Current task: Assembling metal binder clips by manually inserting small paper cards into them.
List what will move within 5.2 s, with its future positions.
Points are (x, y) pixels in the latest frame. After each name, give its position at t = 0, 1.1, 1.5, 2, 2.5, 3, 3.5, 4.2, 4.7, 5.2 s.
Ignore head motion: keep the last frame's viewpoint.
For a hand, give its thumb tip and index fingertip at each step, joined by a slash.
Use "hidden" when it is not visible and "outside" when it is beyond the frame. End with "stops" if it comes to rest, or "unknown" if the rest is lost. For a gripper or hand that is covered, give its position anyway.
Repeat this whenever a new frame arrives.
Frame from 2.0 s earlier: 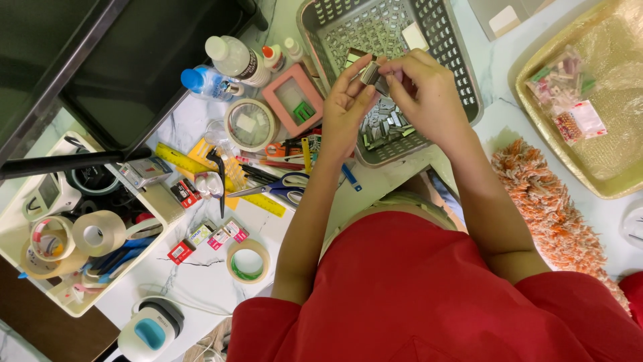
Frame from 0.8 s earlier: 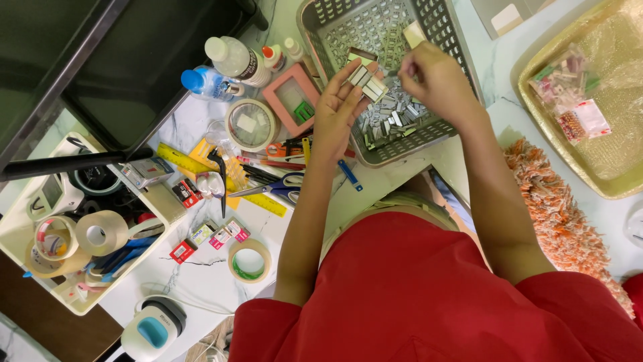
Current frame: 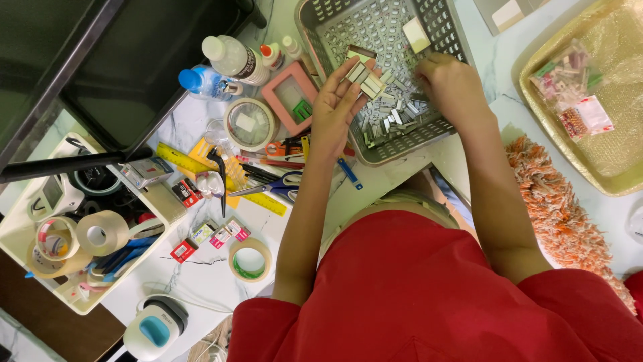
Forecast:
small open box of staple strips: (367, 79) (354, 80) (339, 78) (339, 78) (339, 78) (346, 75) (366, 49) (388, 30) stops
small dark-edged box of staple strips: (361, 53) (361, 53) (352, 55) (351, 57) (350, 55) (360, 60) (364, 62) (370, 65) stops
left hand: (356, 85)/(357, 58) (346, 83)/(345, 59) (331, 82)/(330, 59) (332, 83)/(330, 59) (334, 83)/(331, 59) (340, 80)/(339, 55) (360, 52)/(358, 29) (366, 38)/(376, 8) (367, 80)/(372, 55) (374, 79)/(373, 51)
right hand: (419, 80)/(422, 76) (391, 77)/(397, 57) (357, 67)/(356, 57) (363, 63)/(354, 60) (366, 66)/(357, 66) (387, 89)/(377, 77) (399, 63)/(396, 48) (403, 66)/(404, 55) (391, 70)/(390, 60) (390, 72)/(381, 64)

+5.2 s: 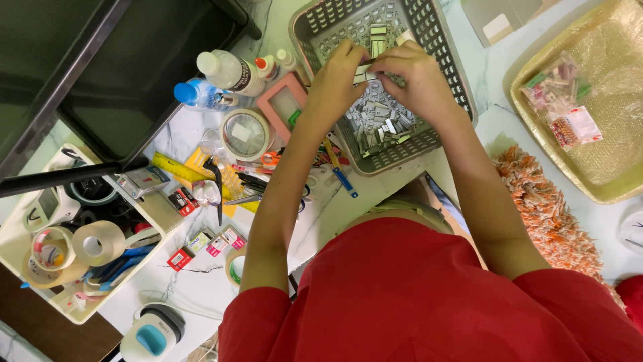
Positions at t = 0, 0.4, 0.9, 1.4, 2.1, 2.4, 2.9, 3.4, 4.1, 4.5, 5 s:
left hand: (367, 86)/(366, 60) (368, 85)/(365, 58) (366, 85)/(364, 59) (359, 82)/(363, 57) (361, 79)/(369, 54) (370, 94)/(372, 79) (385, 130)/(391, 127) (378, 117)/(379, 116) (395, 138)/(391, 126) (391, 125)/(389, 122) (391, 110)/(390, 102)
right hand: (382, 80)/(373, 72) (390, 78)/(375, 74) (386, 77)/(373, 79) (387, 78)/(377, 76) (389, 141)/(386, 132) (392, 124)/(393, 114) (414, 110)/(411, 106) (409, 133)/(405, 119) (416, 131)/(411, 128) (423, 109)/(422, 104) (404, 118)/(404, 104)

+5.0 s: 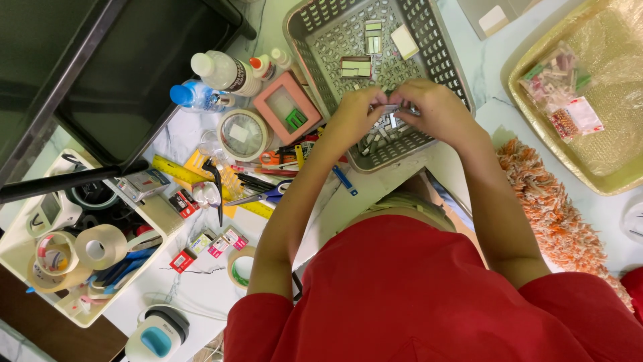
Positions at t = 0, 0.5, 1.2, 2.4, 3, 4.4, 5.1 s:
short silver staple strip: (390, 106) (387, 93) (395, 61) hidden hidden hidden hidden
left hand: (385, 109)/(383, 102) (385, 99)/(384, 84) (374, 72)/(370, 43) (389, 60)/(378, 15) (387, 62)/(374, 16) (382, 60)/(369, 12) (386, 56)/(368, 12)
right hand: (398, 117)/(397, 104) (394, 100)/(392, 87) (395, 72)/(395, 53) (387, 55)/(384, 33) (389, 49)/(385, 35) (377, 50)/(384, 30) (384, 41)/(381, 22)

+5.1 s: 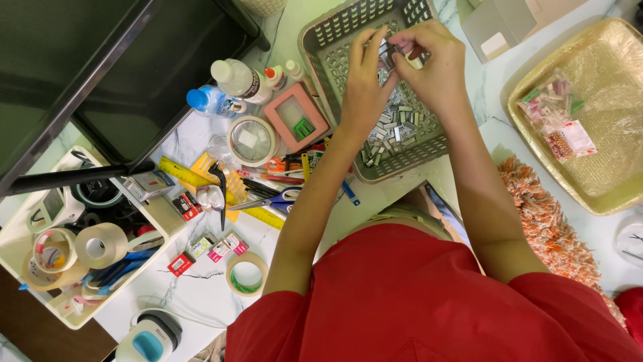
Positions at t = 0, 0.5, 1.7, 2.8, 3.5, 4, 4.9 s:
right hand: (398, 54)/(396, 37) (392, 65)/(392, 44) (400, 62)/(397, 50) (403, 61)/(409, 54) (396, 58)/(405, 52) (397, 62)/(406, 54) (392, 69)/(398, 62)

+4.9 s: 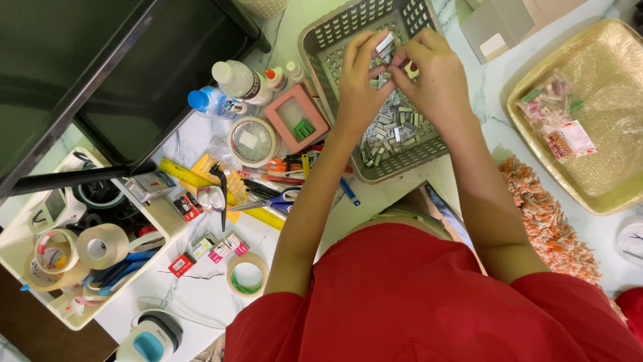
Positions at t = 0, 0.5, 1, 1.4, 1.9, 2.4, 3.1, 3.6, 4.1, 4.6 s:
small open box of staple strips: (386, 48) (387, 50) (386, 54) (385, 55) (389, 53) (369, 65) (376, 78) (385, 90) stops
short silver staple strip: hidden hidden hidden hidden hidden hidden (397, 107) (396, 90) hidden hidden
left hand: (395, 77)/(388, 33) (398, 73)/(385, 29) (397, 79)/(388, 35) (395, 78)/(383, 34) (398, 78)/(388, 35) (383, 82)/(362, 45) (388, 96)/(370, 58) (395, 110)/(380, 70) (393, 113)/(381, 71) (397, 116)/(387, 73)
right hand: (393, 69)/(399, 61) (401, 64)/(407, 56) (397, 69)/(399, 59) (400, 65)/(404, 55) (401, 69)/(403, 54) (396, 115)/(395, 109) (402, 113)/(397, 104) (406, 98)/(406, 89) (396, 111)/(395, 91) (393, 115)/(393, 98)

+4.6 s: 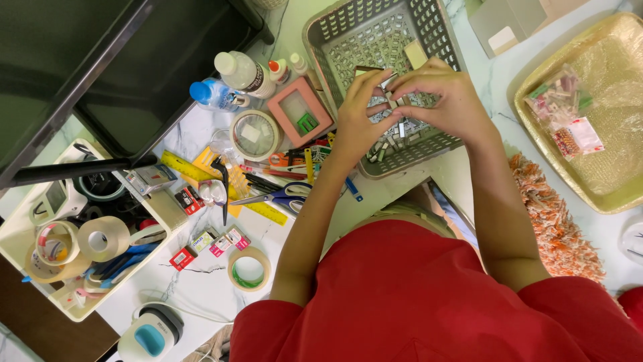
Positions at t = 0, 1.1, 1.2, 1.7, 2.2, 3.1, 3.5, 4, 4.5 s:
left hand: (401, 114)/(392, 70) (401, 115)/(391, 69) (401, 115)/(391, 69) (402, 115)/(392, 69) (402, 116)/(392, 68) (402, 110)/(391, 67) (402, 110)/(398, 83) (393, 105)/(387, 82) (388, 112)/(382, 88)
right hand: (397, 113)/(398, 96) (400, 111)/(400, 103) (400, 113)/(399, 103) (401, 110)/(401, 101) (401, 111)/(399, 101) (407, 101)/(407, 89) (407, 101)/(408, 91) (418, 102)/(419, 95) (411, 121)/(405, 114)

